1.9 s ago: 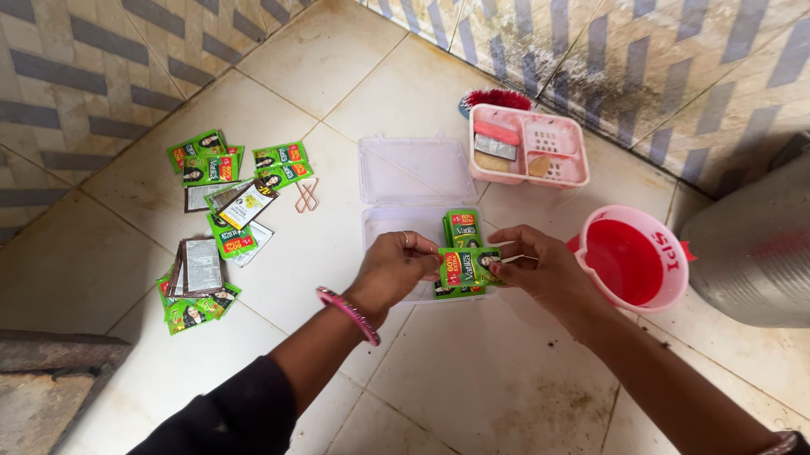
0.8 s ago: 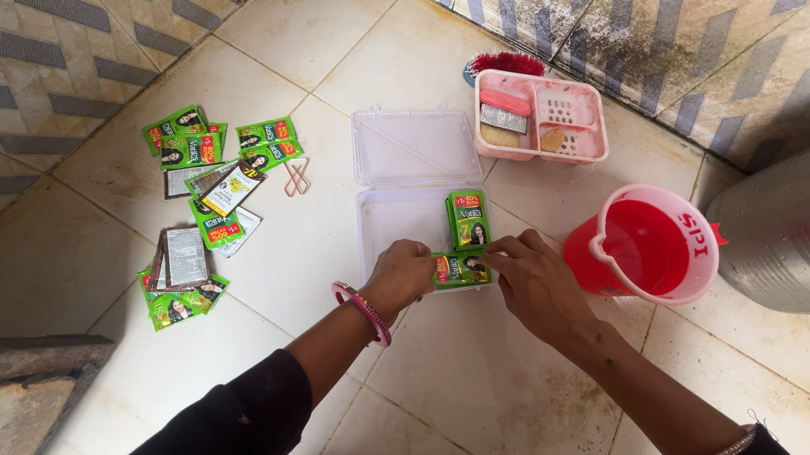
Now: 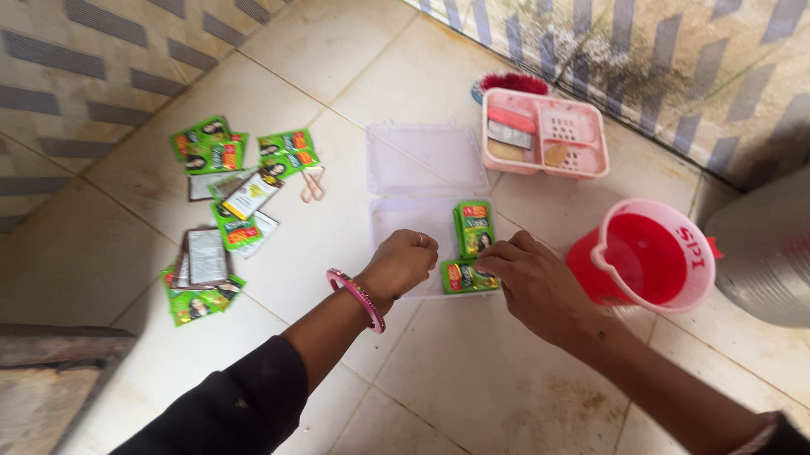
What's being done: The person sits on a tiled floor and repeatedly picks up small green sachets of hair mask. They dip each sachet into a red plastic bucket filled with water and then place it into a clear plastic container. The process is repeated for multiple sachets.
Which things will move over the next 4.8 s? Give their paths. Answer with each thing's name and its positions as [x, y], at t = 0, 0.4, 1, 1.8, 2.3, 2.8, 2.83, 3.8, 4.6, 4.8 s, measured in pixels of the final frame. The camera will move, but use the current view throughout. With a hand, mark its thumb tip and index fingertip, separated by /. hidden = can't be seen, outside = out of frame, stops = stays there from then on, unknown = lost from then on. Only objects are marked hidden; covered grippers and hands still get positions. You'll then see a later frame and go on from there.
green Vatika sachet: [238, 227] [238, 227] [238, 227] [267, 223] [329, 211] [443, 192] [451, 191] [683, 242] [623, 268] [614, 268]
left hand: [432, 258]/[435, 263] [305, 208]/[303, 194] [223, 216]/[226, 216] [236, 199]/[234, 202] [304, 200]/[293, 200] [398, 204]/[403, 208] [406, 202]/[410, 207] [644, 236]/[641, 236] [612, 272]/[604, 272] [613, 276]/[613, 273]
right hand: [505, 279]/[479, 266] [391, 281]/[364, 265] [258, 273]/[209, 253] [275, 233]/[259, 222] [341, 200]/[325, 194] [470, 168]/[455, 165] [478, 169]/[462, 162] [733, 251]/[720, 244] [656, 265]/[637, 253] [647, 261]/[630, 250]

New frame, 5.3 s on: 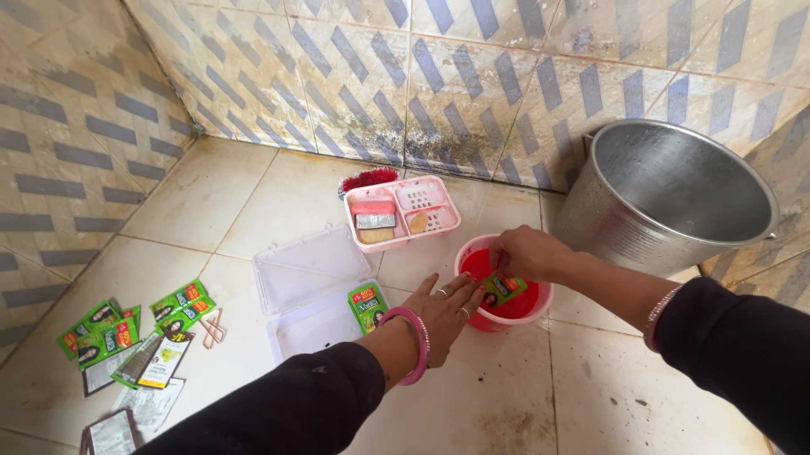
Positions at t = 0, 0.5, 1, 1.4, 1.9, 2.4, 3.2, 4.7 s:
green Vatika sachet: [504, 289] [495, 290] [488, 291] [493, 282] [500, 270] [527, 291] [515, 264] [468, 305]
left hand: [437, 342]/[478, 288] [428, 356]/[476, 283] [425, 356]/[473, 284] [427, 355]/[474, 284] [446, 339]/[478, 285] [448, 315]/[436, 297] [422, 264]/[399, 239] [423, 292]/[431, 293]
right hand: [506, 271]/[498, 267] [505, 294]/[494, 298] [500, 289]/[495, 282] [487, 293]/[481, 283] [505, 277]/[496, 254] [533, 289]/[526, 277] [526, 273]/[523, 256] [465, 296]/[465, 293]

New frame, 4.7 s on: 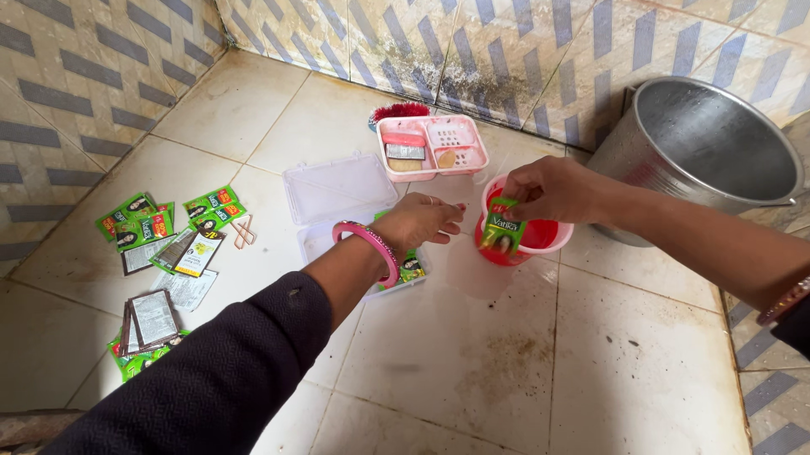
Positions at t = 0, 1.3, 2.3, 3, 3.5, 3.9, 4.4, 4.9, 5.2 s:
green Vatika sachet: [504, 225] [455, 207] [423, 228] [397, 252] [398, 264] [401, 270] [400, 274] [400, 274] [383, 273]
left hand: [460, 212]/[465, 216] [424, 210]/[425, 213] [383, 241]/[386, 241] [359, 254]/[363, 253] [373, 256]/[374, 263] [379, 265]/[372, 269] [383, 269]/[380, 273] [382, 271]/[377, 280] [344, 248]/[352, 244]
right hand: [504, 216]/[502, 215] [465, 197]/[460, 193] [435, 209]/[429, 208] [408, 241]/[405, 239] [411, 254]/[408, 236] [412, 256]/[404, 244] [413, 265]/[405, 263] [416, 270]/[400, 267] [382, 262]/[369, 257]

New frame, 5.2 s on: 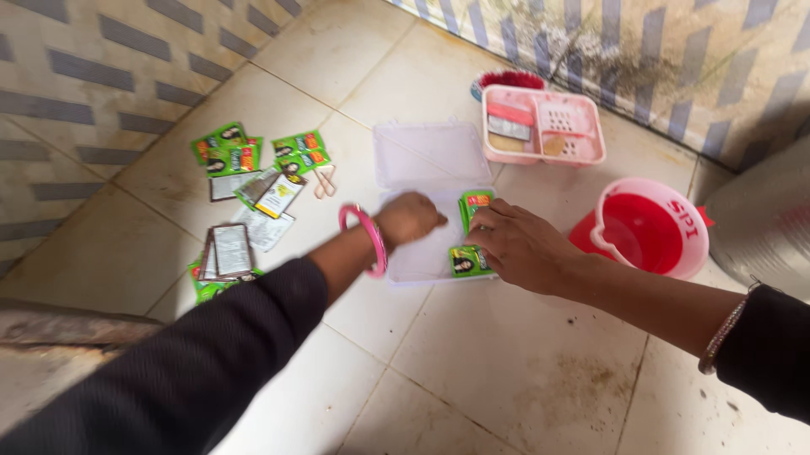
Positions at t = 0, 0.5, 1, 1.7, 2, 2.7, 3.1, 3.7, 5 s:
green Vatika sachet: [471, 260] [487, 267] stops
green Vatika sachet: [297, 144] [297, 144] [297, 144] [297, 144] [297, 144] [297, 144] [304, 153] [307, 157] [518, 134]
left hand: [435, 226]/[443, 223] [343, 128]/[337, 124] [298, 126]/[296, 119] [267, 168]/[273, 159] [253, 203]/[261, 194] [292, 180]/[289, 180] [303, 182]/[306, 181] [304, 161]/[296, 155] [510, 138]/[495, 126]
right hand: [487, 256]/[474, 246] [381, 220]/[367, 212] [295, 225]/[275, 206] [292, 219]/[273, 213] [302, 223]/[286, 193] [323, 193]/[311, 154] [322, 174]/[316, 150] [321, 168]/[317, 143] [508, 169]/[510, 113]

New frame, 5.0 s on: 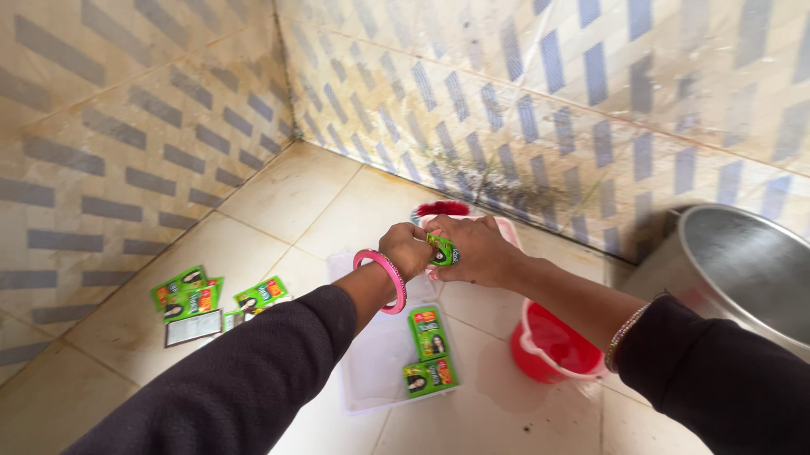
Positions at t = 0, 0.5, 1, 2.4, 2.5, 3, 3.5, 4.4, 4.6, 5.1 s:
green Vatika sachet: [440, 250] [522, 260] [586, 302] [556, 331] [558, 331] [568, 306] [582, 294] [588, 304] [583, 307] [560, 315]
left hand: [438, 252]/[425, 243] [503, 242]/[501, 240] [551, 270]/[541, 268] [536, 338]/[529, 324] [537, 339]/[530, 322] [548, 310]/[545, 295] [557, 297]/[551, 293] [565, 291]/[562, 289] [553, 289]/[556, 292] [532, 338]/[535, 295]
right hand: [436, 279]/[431, 235] [509, 276]/[508, 235] [579, 290]/[573, 287] [557, 336]/[557, 337] [561, 336]/[556, 337] [577, 301]/[570, 291] [599, 289]/[595, 286] [593, 314]/[589, 302] [595, 315]/[587, 302] [582, 322]/[575, 318]

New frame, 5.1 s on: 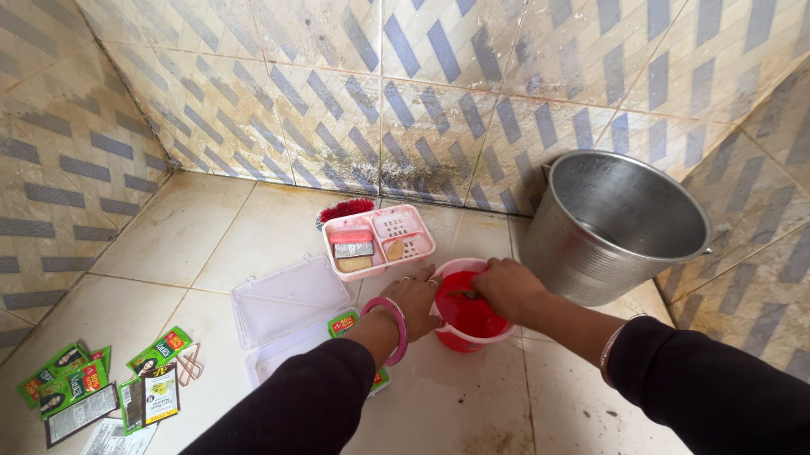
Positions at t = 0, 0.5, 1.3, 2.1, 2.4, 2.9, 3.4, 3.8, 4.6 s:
green Vatika sachet: [463, 294] [461, 305] [460, 287] [469, 260] [469, 254] [479, 243] [484, 274] [494, 315] [421, 259]
left hand: [439, 325]/[437, 280] [437, 327]/[431, 278] [439, 319]/[436, 283] [436, 275]/[438, 273] [430, 265]/[431, 265] [422, 254]/[420, 256] [412, 259]/[412, 261] [406, 266]/[405, 266] [388, 288]/[392, 272]
right hand: [488, 294]/[483, 291] [482, 303]/[477, 296] [467, 289]/[460, 270] [478, 254]/[478, 243] [479, 251]/[481, 242] [481, 245]/[481, 230] [487, 263]/[485, 246] [495, 302]/[491, 293] [437, 254]/[441, 245]

